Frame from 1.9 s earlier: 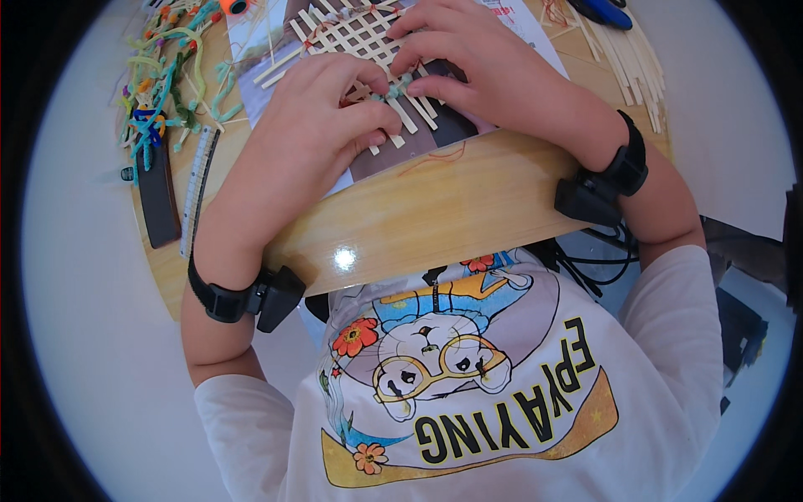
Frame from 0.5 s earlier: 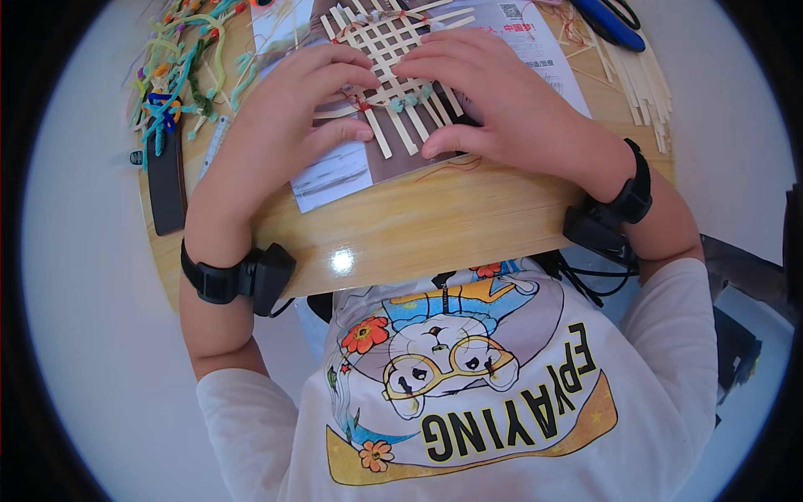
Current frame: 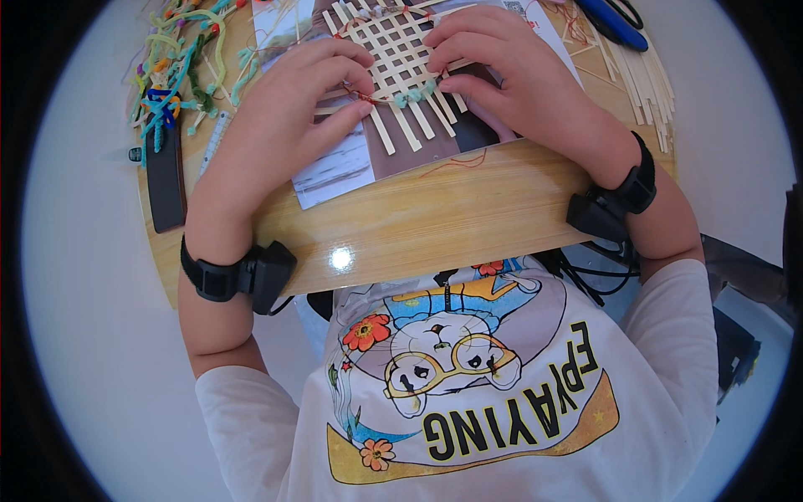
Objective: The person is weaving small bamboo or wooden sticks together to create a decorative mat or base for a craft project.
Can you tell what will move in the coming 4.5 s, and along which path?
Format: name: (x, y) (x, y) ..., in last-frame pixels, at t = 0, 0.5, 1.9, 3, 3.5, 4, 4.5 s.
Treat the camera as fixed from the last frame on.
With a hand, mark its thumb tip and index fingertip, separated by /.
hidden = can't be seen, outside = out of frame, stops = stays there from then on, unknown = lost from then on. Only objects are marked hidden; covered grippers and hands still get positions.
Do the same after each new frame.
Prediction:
woven bamboo mat: (394, 55) (396, 47) (405, 35) stops
piece of red thread: hidden hidden (559, 27) outside outside (441, 76) (491, 11)
left hand: (354, 106)/(357, 88) (353, 97)/(353, 84) (305, 51)/(305, 42) (353, 2)/outside outside (420, 76)/(427, 54) (314, 19)/(321, 2)
right hand: (455, 82)/(450, 72) (446, 77)/(445, 60) (572, 17)/(577, 12) outside unknown

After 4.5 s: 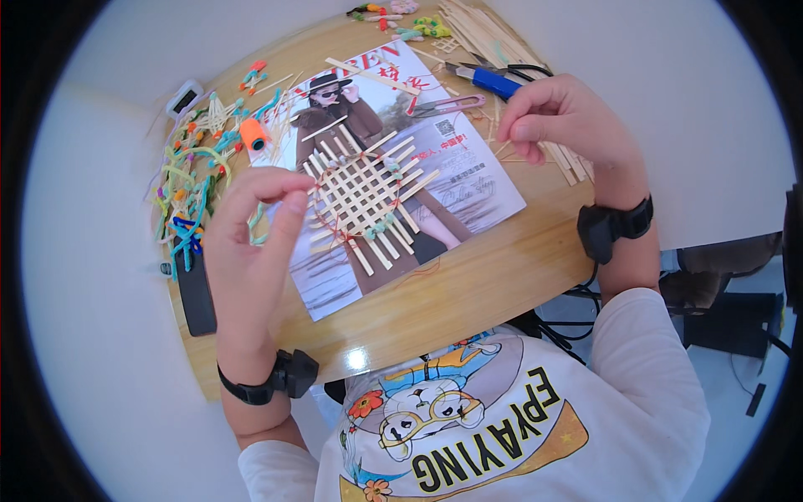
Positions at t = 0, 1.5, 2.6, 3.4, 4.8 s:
piece of red thread: (408, 163) (398, 192) (408, 233) (430, 172) hidden
left hand: (299, 198)/(300, 183) (334, 213)/(327, 205) (380, 226)/(378, 221) (347, 239)/(350, 222) (321, 194)/(307, 196)
right hand: (511, 140)/(497, 136) (465, 178)/(458, 167) (406, 248)/(395, 232) (425, 190)/(414, 191) (500, 101)/(488, 81)

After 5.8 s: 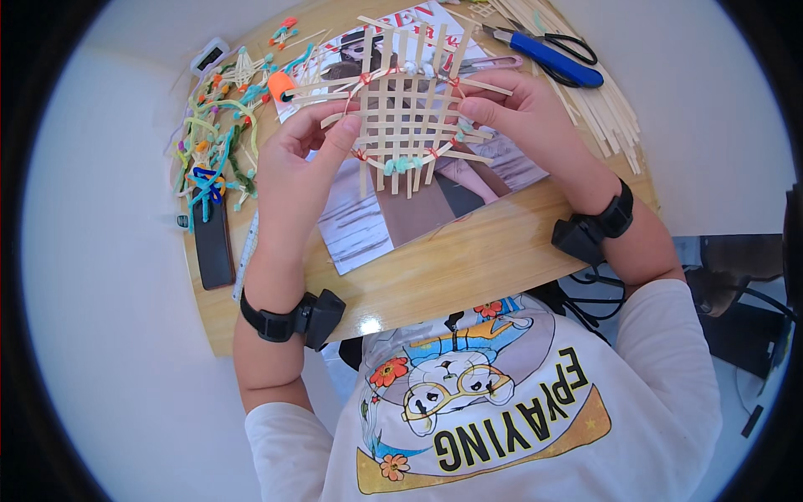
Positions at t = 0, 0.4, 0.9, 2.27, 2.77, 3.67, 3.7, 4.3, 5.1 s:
woven bamboo mat: (405, 119) (406, 116) (431, 142) (421, 135) (413, 173) (413, 185) (413, 185) (424, 130) (405, 86)
left hand: (352, 119)/(345, 101) (354, 125)/(351, 107) (378, 151)/(367, 129) (350, 122)/(354, 109) (360, 121)/(379, 112) (367, 135)/(381, 138) (367, 133)/(382, 138) (353, 118)/(377, 125) (367, 124)/(372, 119)
right hand: (464, 105)/(448, 87) (467, 105)/(451, 84) (482, 139)/(456, 107) (472, 105)/(457, 99) (453, 137)/(443, 137) (449, 125)/(441, 140) (451, 126)/(440, 140) (470, 87)/(460, 97) (466, 100)/(447, 102)

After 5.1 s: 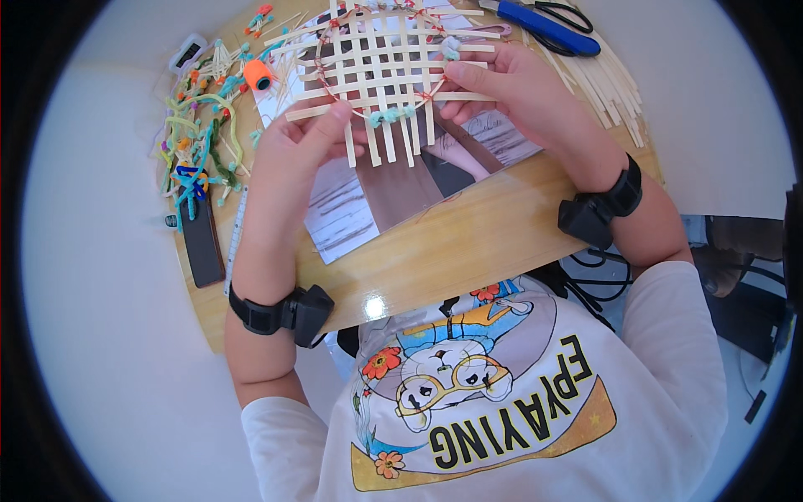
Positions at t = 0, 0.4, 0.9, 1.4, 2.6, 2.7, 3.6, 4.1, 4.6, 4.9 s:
woven bamboo mat: (383, 60) (382, 58) (381, 60) (380, 70) (382, 128) stops
left hand: (343, 103)/(351, 98) (353, 115)/(361, 108) (334, 100)/(345, 97) (319, 93)/(329, 91) (306, 111)/(301, 109) (305, 112)/(298, 108) (321, 135)/(311, 145) (291, 111)/(279, 138) (342, 136)/(334, 123) (336, 130)/(331, 111)
right hand: (449, 70)/(430, 75) (448, 69)/(430, 75) (446, 72)/(431, 78) (440, 83)/(429, 86) (463, 42)/(442, 34) (463, 44)/(442, 35) (459, 50)/(449, 43) (458, 53)/(447, 46) (452, 62)/(441, 52) (449, 67)/(439, 57)

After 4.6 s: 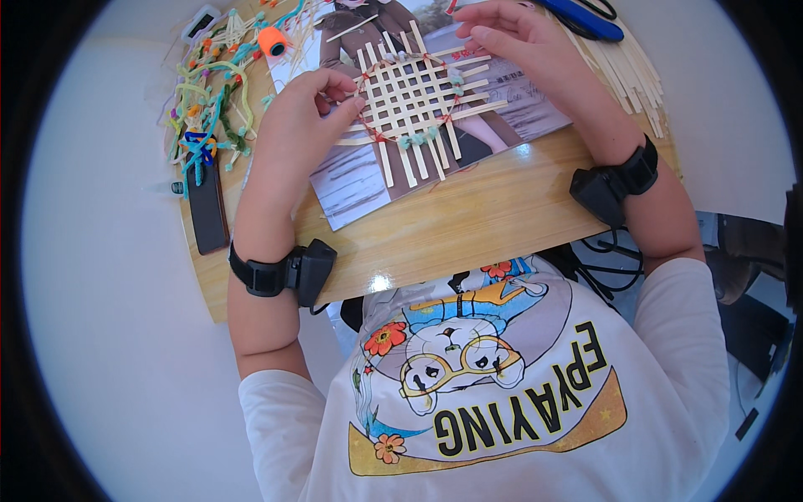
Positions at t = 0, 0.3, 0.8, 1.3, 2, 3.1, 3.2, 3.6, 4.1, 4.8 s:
woven bamboo mat: (405, 97) (404, 94) (400, 81) (408, 43) (401, 46) (378, 60) stops
orange thread spool: (272, 41) (272, 41) (272, 41) (272, 41) (272, 41) (272, 41) (272, 41) (273, 44) (288, 52) (288, 52)
left hand: (357, 103)/(349, 90) (351, 97)/(346, 79) (328, 68)/(324, 57) (300, 43)/(307, 30) (341, 66)/(328, 45) (303, 76)/(286, 61) (277, 72)/(263, 59) (269, 50)/(272, 22) (257, 63)/(254, 51) (229, 60)/(230, 56)
right hand: (474, 34)/(462, 24) (470, 39)/(460, 30) (473, 37)/(463, 18) (472, 38)/(460, 42) (458, 59)/(444, 63) (484, 30)/(476, 7) (485, 31)/(477, 9) (476, 35)/(465, 15) (473, 38)/(461, 18) (476, 39)/(459, 17)

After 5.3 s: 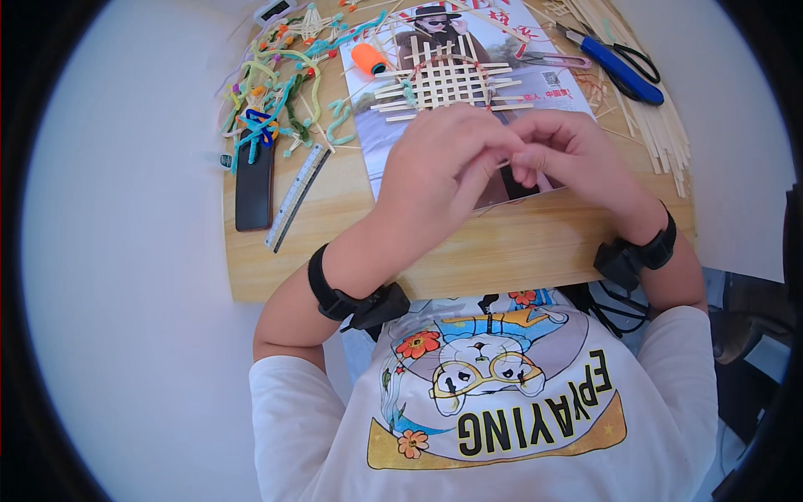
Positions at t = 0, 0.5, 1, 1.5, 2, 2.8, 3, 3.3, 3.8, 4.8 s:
left hand: (495, 153)/(507, 143) (408, 91)/(410, 77) (333, 136)/(323, 123) (314, 115)/(309, 112) (325, 129)/(317, 117) (324, 136)/(313, 128) (322, 144)/(311, 134) (320, 135)/(313, 132) (415, 132)/(410, 121) (365, 74)/(356, 58)
right hand: (517, 157)/(493, 138) (517, 123)/(509, 131) (571, 67)/(556, 68) (623, 45)/(611, 40) (617, 44)/(612, 44) (605, 54)/(594, 44) (603, 54)/(592, 45) (601, 56)/(589, 46) (564, 92)/(546, 73) (609, 74)/(602, 61)

